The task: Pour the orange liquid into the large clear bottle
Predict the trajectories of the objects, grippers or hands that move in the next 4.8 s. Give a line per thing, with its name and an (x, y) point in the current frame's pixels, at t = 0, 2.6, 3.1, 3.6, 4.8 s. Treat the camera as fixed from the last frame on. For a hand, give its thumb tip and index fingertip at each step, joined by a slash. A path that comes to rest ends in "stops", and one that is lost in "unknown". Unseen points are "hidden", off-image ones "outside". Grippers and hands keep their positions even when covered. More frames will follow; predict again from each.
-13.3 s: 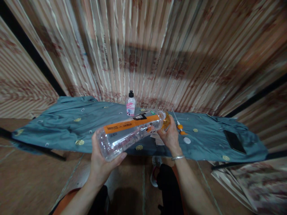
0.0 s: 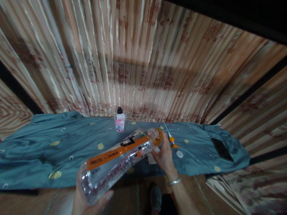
left hand: (111, 181)/(89, 163) (114, 187)/(86, 163) unknown

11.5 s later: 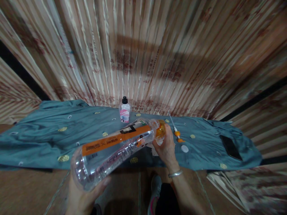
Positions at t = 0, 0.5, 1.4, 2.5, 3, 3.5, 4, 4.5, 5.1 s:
large clear bottle with orange label: (114, 152) (114, 152) (113, 152) (113, 152) (112, 151) (113, 151) (114, 151) (120, 147) (127, 144)
left hand: (114, 169)/(89, 149) (110, 169)/(86, 147) (112, 171)/(89, 148) (108, 168)/(82, 148) (109, 169)/(83, 147) unknown

